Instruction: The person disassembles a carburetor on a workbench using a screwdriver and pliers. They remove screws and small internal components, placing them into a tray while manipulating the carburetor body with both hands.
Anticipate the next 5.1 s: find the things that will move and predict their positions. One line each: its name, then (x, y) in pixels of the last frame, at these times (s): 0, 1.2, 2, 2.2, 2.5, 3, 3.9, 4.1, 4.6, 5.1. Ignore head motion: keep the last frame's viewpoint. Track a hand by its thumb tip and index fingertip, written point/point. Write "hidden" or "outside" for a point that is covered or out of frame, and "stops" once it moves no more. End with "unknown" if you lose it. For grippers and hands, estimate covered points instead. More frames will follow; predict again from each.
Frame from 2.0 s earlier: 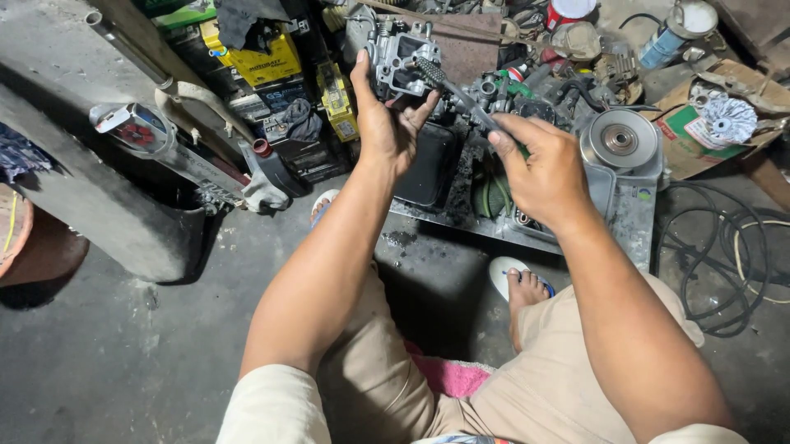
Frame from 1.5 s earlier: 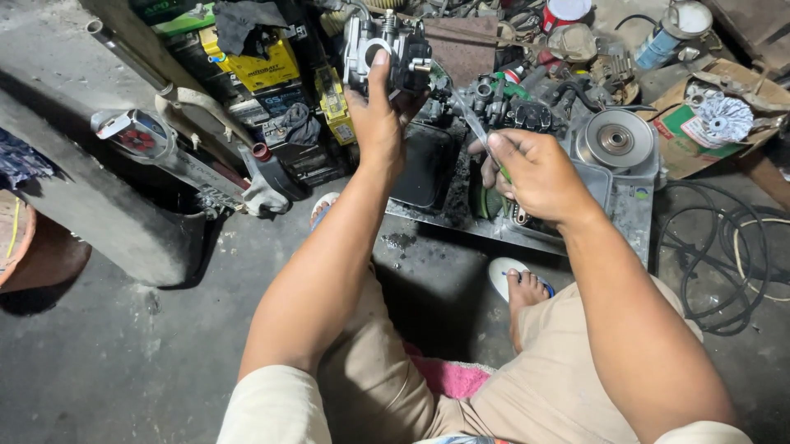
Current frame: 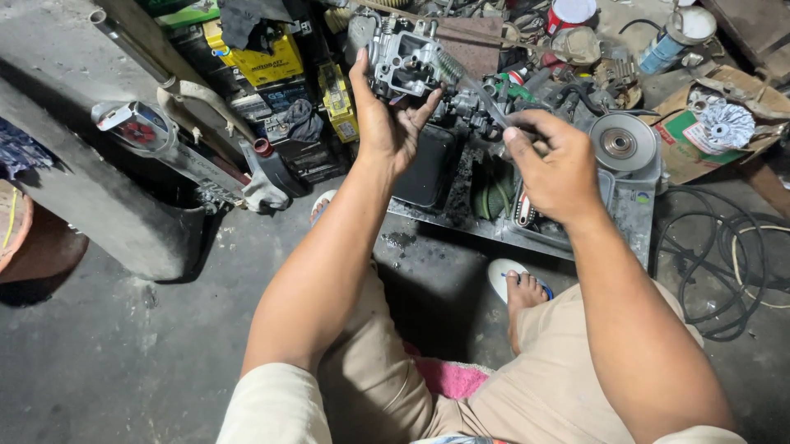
silver carburetor body: (405, 60) (421, 51) (412, 55) (416, 63) (425, 71) (481, 77) (531, 106) (521, 119) (507, 153) (507, 158)
green-handled toothbrush: (489, 104) (491, 132) (449, 168) (438, 179) (443, 193) (468, 172) stops
red and white screwdriver: (525, 207) (525, 207) (525, 207) (525, 207) (525, 207) (525, 207) (525, 207) (639, 179) (629, 175) (615, 175)
left hand: (360, 58)/(402, 52) (454, 82)/(386, 25) (406, 65)/(369, 41) (391, 59)/(403, 57) (400, 68)/(386, 58) (457, 69)/(462, 78) (528, 87)/(503, 114) (522, 92)/(522, 123) (508, 121)/(496, 135) (502, 127)/(492, 147)
right hand: (513, 139)/(508, 125) (512, 150)/(517, 133) (467, 187)/(468, 180) (466, 205)/(458, 184) (446, 208)/(446, 182) (481, 197)/(486, 176) (545, 201)/(555, 182) (535, 189)/(546, 189) (549, 186)/(565, 185) (566, 198)/(595, 180)

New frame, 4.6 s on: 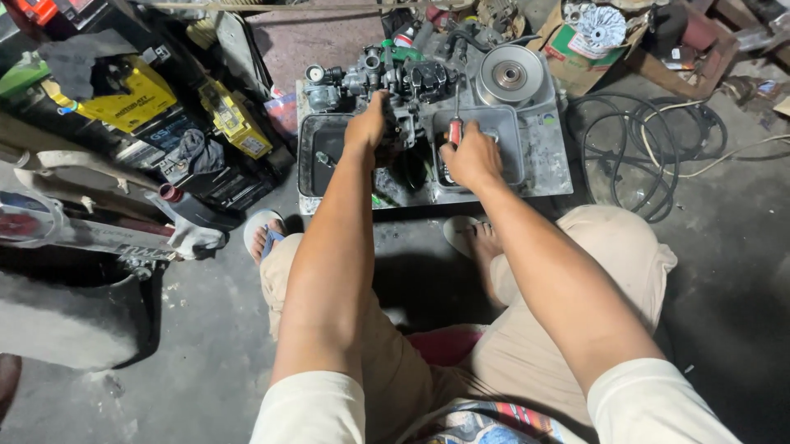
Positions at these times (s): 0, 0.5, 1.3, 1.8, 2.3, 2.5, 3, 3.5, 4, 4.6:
silver carburetor body: (397, 126) (406, 128) (399, 122) (400, 120) (397, 114) (395, 112) (399, 113) (400, 106) (396, 107) (391, 114)
red and white screwdriver: (456, 133) (473, 132) (475, 133) (474, 136) (479, 153) (480, 159) (484, 174) (486, 158) (488, 141) (501, 138)
small silver carburetor cover: (454, 155) (454, 155) (454, 155) (454, 155) (451, 149) (453, 148) (463, 128) (461, 150) stops
left hand: (383, 94)/(383, 111) (387, 100)/(389, 122) (381, 116)/(372, 132) (381, 92)/(376, 128) (412, 130)/(370, 117) (412, 128)/(368, 115) (410, 129)/(366, 114) (416, 119)/(364, 101) (413, 118)/(367, 113) (412, 123)/(363, 117)
right hand: (450, 144)/(466, 138) (471, 149)/(492, 123) (473, 146)/(481, 135) (454, 167)/(466, 145) (462, 154)/(462, 135) (471, 148)/(467, 133) (481, 129)/(482, 125) (472, 145)/(473, 135) (481, 159)/(498, 155) (497, 158)/(518, 155)

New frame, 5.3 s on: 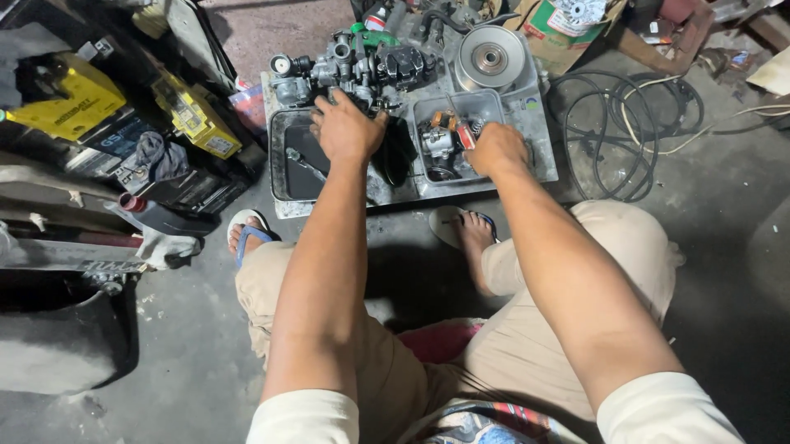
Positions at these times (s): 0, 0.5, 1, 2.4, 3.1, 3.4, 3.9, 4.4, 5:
green-handled toothbrush: (316, 171) (316, 171) (316, 171) (316, 171) (316, 171) (316, 171) (316, 171) (316, 171) (291, 207)
red and white screwdriver: (467, 137) (466, 161) stops
small brass carburetor jet: hidden hidden hidden hidden hidden hidden hidden (360, 103) (249, 120)
left hand: (384, 115)/(335, 96) (422, 118)/(396, 87) (448, 162)/(445, 121) (429, 148)/(442, 144) (424, 149)/(438, 140) (421, 149)/(437, 141) (427, 164)/(437, 141) (360, 117)/(352, 109) (251, 136)/(245, 104)
right hand: (471, 152)/(488, 145) (467, 133)/(480, 110) (485, 115)/(488, 121) (463, 133)/(466, 130) (448, 128)/(462, 124) (447, 130)/(466, 123) (459, 121)/(473, 116) (373, 95)/(372, 88) (313, 220)/(323, 191)

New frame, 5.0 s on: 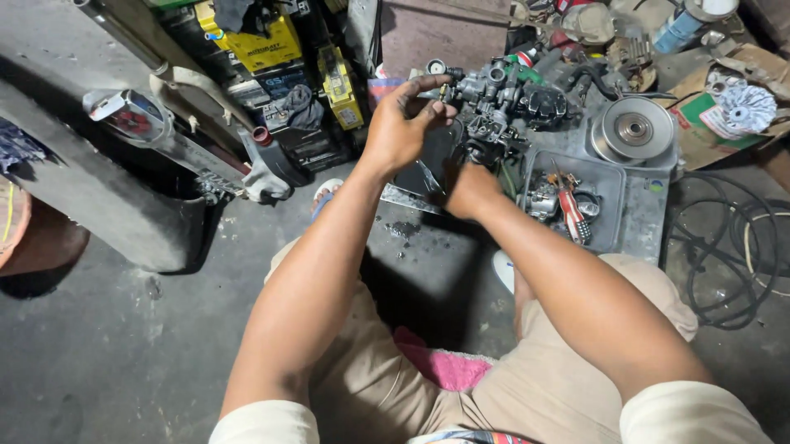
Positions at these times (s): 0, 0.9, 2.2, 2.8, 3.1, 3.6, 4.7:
green-handled toothbrush: (431, 179) (470, 153) (482, 97) (483, 90) (484, 88) (479, 91) (475, 107)
small brass carburetor jet: (443, 94) (415, 94) (419, 69) (418, 65) (416, 61) (415, 64) (410, 75)
left hand: (437, 106)/(447, 79) (424, 105)/(421, 84) (419, 82)/(411, 77) (413, 78)/(406, 72) (411, 75)/(403, 72) (404, 71)/(404, 68) (413, 79)/(404, 69)
right hand: (432, 199)/(449, 179) (478, 162)/(484, 159) (493, 120)/(493, 113) (501, 112)/(496, 110) (509, 109)/(496, 109) (497, 115)/(492, 113) (487, 125)/(487, 118)

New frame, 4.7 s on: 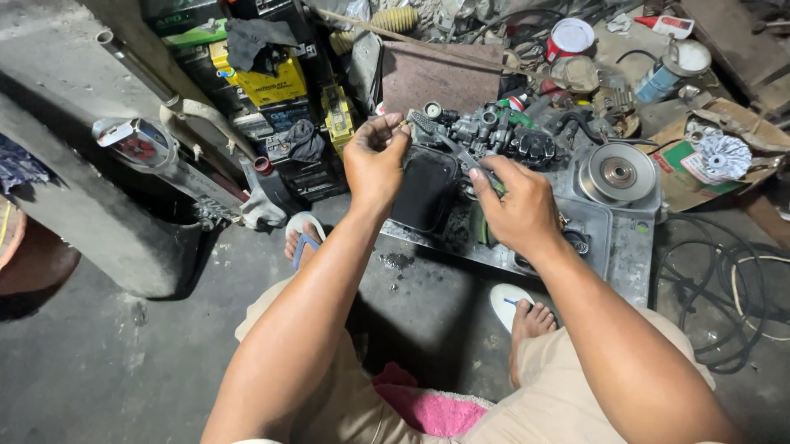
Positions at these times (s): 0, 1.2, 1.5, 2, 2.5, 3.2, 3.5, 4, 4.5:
green-handled toothbrush: (465, 159) (474, 161) (484, 148) (475, 155) stops
small brass carburetor jet: (406, 125) (434, 127) (425, 114) (415, 117) (404, 115) (400, 122) (397, 121) (403, 112) (411, 117)
left hand: (409, 128)/(401, 118) (437, 131)/(433, 122) (426, 126)/(418, 118) (413, 125)/(406, 118) (404, 123)/(409, 131) (396, 126)/(413, 150) (392, 126)/(409, 154) (398, 122)/(400, 120) (408, 125)/(404, 113)
right hand: (477, 176)/(477, 169) (484, 175)/(483, 169) (502, 162)/(491, 159) (485, 170)/(486, 164) (480, 171)/(483, 164) (490, 165)/(492, 162) stops

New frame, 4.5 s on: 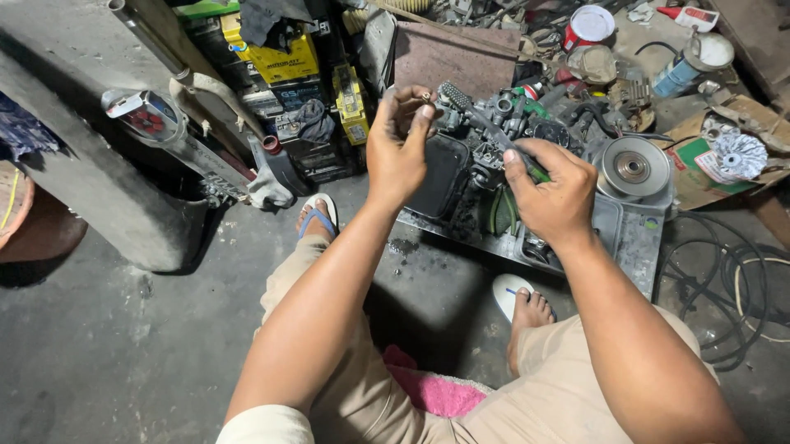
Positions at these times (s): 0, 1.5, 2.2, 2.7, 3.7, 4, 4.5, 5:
green-handled toothbrush: (497, 136) (491, 135) (491, 138) (489, 135) (489, 138) (485, 162) (439, 195) (451, 216)
small brass carburetor jet: (432, 99) (430, 93) (430, 93) (432, 90) (423, 98) (424, 94) (426, 99) (440, 122)
left hand: (429, 107)/(426, 94) (424, 101)/(418, 94) (424, 103)/(418, 95) (422, 102)/(416, 95) (408, 98)/(415, 111) (409, 96)/(412, 105) (421, 115)/(425, 105) (439, 123)/(436, 127)
right hand: (512, 151)/(512, 151) (508, 151)/(509, 150) (505, 157)/(508, 155) (506, 156)/(510, 152) (501, 154)/(504, 152) (497, 177)/(499, 168) (461, 214)/(457, 202) (456, 190)/(458, 176)

